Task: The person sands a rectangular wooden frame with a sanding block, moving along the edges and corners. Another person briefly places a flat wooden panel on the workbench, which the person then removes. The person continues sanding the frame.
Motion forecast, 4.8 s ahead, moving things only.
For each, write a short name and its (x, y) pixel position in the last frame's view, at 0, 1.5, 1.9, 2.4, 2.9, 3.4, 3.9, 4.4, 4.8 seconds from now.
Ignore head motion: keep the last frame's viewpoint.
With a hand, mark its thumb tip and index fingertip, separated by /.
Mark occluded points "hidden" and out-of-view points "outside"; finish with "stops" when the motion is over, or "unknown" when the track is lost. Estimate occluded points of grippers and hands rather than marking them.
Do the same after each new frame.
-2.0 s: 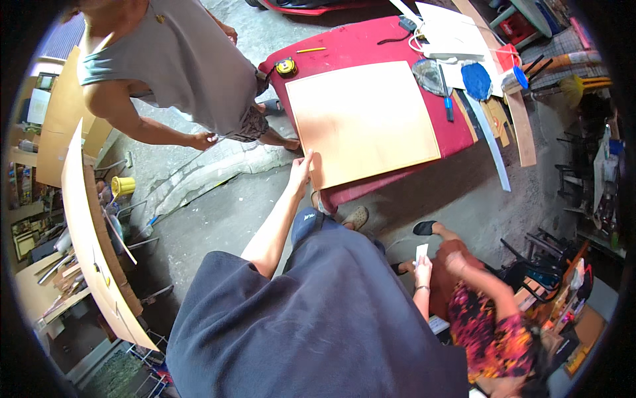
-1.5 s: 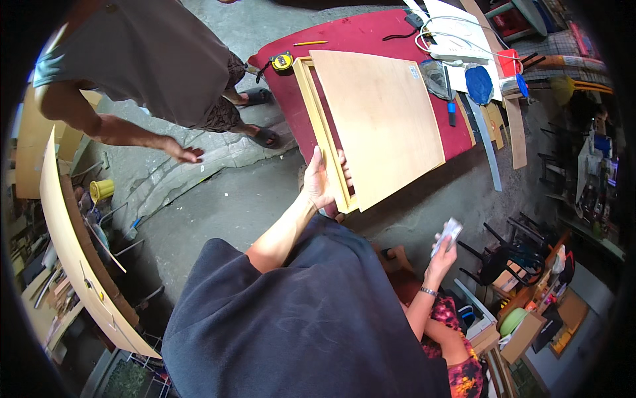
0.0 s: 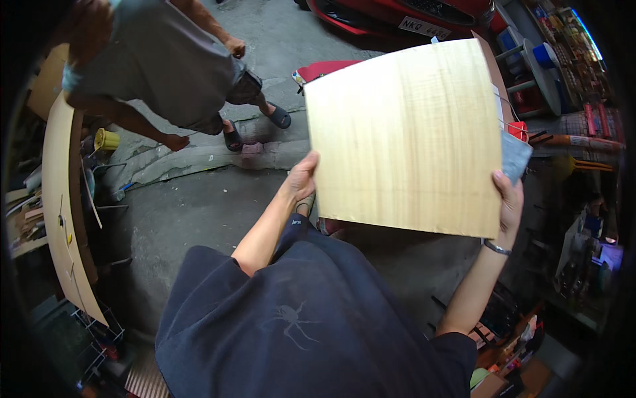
rectangular wooden frame: hidden (394, 163) (405, 182) (419, 191) stops
flat plywood panel: (405, 139) (250, 86) (250, 86) hidden hidden hidden hidden hidden hidden
gray-white sanding block: (514, 159) (406, 258) (416, 238) (424, 222) (414, 226) (416, 226) (430, 221) (435, 227) (434, 228)
left hand: (314, 151)/(329, 148) (383, 212)/(393, 196) (392, 218)/(400, 201) (425, 210)/(433, 183) stops
right hand: (498, 170)/(493, 154) (415, 258)/(408, 248) (419, 241)/(416, 232) (421, 223)/(428, 219) (411, 226)/(420, 222) (414, 225)/(421, 221) (427, 222)/(433, 217) (435, 232)/(435, 221) (433, 232)/(435, 221)

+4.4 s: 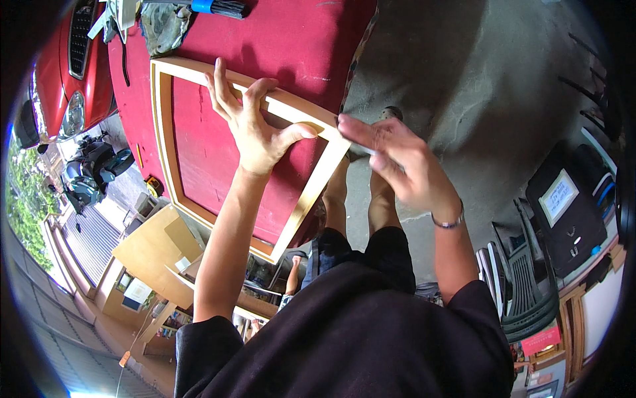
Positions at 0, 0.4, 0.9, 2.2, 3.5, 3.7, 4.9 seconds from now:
rectangular wooden frame: (243, 155) (244, 155) (241, 162) (243, 163) (244, 169) (239, 167) (243, 161)
gray-white sanding block: (358, 142) (358, 143) (358, 130) (354, 127) (376, 126) (329, 166) (357, 124)
right hand: (366, 155)/(345, 127) (364, 158)/(345, 127) (353, 148)/(359, 107) (337, 171)/(348, 131) (369, 147)/(366, 111) (321, 184)/(334, 148) (368, 135)/(349, 108)

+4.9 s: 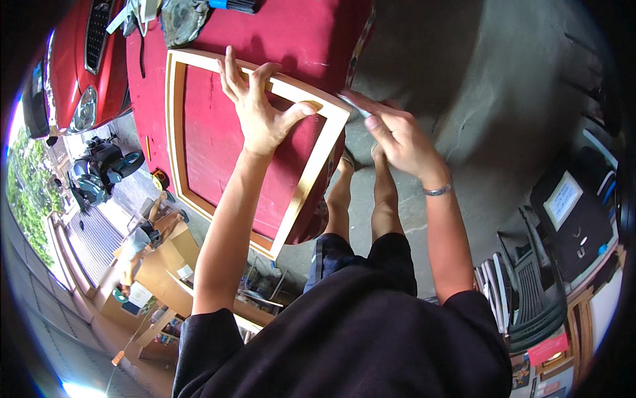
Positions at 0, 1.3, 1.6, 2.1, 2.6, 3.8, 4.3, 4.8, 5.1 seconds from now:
rectangular wooden frame: (248, 147) (217, 212) (236, 164) (243, 143) (244, 155) (274, 143) (274, 134) (275, 125) (274, 125)
gray-white sanding block: (356, 106) (449, 117) (397, 173) (389, 163) (411, 152) (380, 174) (394, 162) (390, 201) (375, 196)
left hand: (323, 110)/(277, 68) (157, 230)/(138, 204) (184, 130)/(184, 103) (260, 73)/(244, 35) (328, 97)/(328, 76) (302, 192)/(307, 174) (300, 196)/(300, 172) (302, 199)/(299, 173) (303, 200)/(300, 175)
right hand: (365, 116)/(348, 92) (462, 121)/(437, 105) (418, 171)/(390, 166) (398, 169)/(376, 160) (421, 161)/(403, 144) (339, 191)/(363, 165) (378, 180)/(374, 154) (386, 213)/(386, 185) (378, 206)/(378, 179)

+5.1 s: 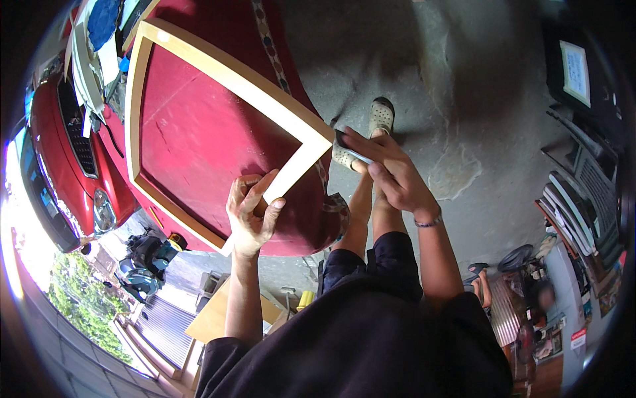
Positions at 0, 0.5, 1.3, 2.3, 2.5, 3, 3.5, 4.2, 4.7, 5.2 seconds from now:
rectangular wooden frame: (219, 134) (220, 135) (219, 137) (221, 138) (217, 146) (213, 163) (214, 160) (205, 163) (210, 159) (213, 199)
gray-white sanding block: (354, 149) (314, 123) (350, 159) (331, 142) (318, 163) (429, 96) (343, 107) (427, 80) (344, 167) (249, 45)
left hand: (287, 197)/(273, 172) (286, 198)/(271, 173) (286, 197)/(271, 171) (277, 188)/(273, 167) (275, 188)/(274, 169) (322, 179)/(305, 138) (283, 207)/(270, 184) (278, 206)/(266, 186) (181, 192)/(176, 197) (255, 251)/(265, 246)
right hand: (363, 160)/(345, 130) (343, 156)/(322, 121) (362, 168)/(347, 136) (320, 163)/(334, 132) (316, 163)/(333, 128) (436, 114)/(426, 78) (358, 122)/(351, 120) (442, 103)/(432, 63) (368, 183)/(340, 139) (259, 26)/(232, 33)

